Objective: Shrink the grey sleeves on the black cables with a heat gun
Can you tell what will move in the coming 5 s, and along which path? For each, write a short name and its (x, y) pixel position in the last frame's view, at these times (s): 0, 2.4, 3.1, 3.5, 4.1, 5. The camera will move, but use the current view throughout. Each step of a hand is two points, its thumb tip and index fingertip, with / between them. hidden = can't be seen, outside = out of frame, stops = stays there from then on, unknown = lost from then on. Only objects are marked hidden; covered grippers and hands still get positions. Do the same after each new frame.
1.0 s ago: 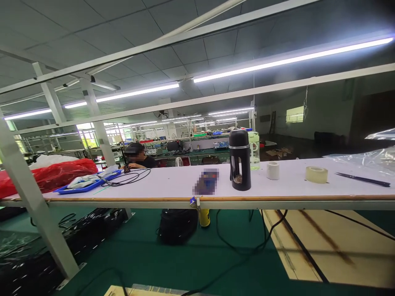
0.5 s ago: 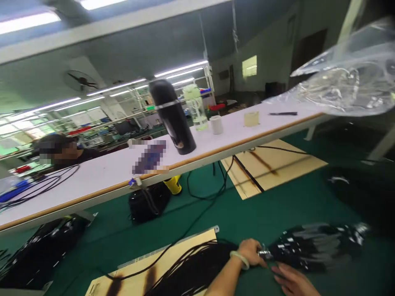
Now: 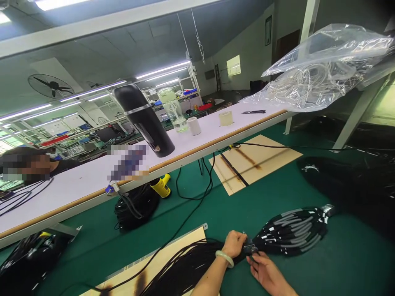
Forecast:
bundle of black cables with grey sleeves: (275, 238) outside hidden hidden (291, 223) (284, 225)
strip of clear tape: (249, 248) (243, 218) hidden hidden hidden hidden
left hand: (245, 235)/(246, 247) (254, 236)/(236, 194) (222, 133)/(221, 136) (238, 135)/(221, 129) (265, 186)/(265, 180) (329, 257)/(311, 240)
right hand: (253, 255)/(257, 253) (246, 220)/(246, 224) (223, 119)/(224, 110) (220, 118)/(218, 110) (333, 185)/(338, 188) (325, 194)/(325, 203)

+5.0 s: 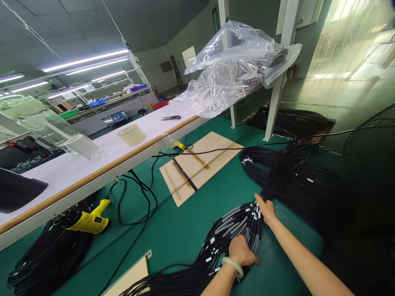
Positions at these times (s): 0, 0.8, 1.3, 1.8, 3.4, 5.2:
bundle of black cables with grey sleeves: (225, 238) (224, 248) (222, 245) (226, 232) (227, 241) (217, 284)

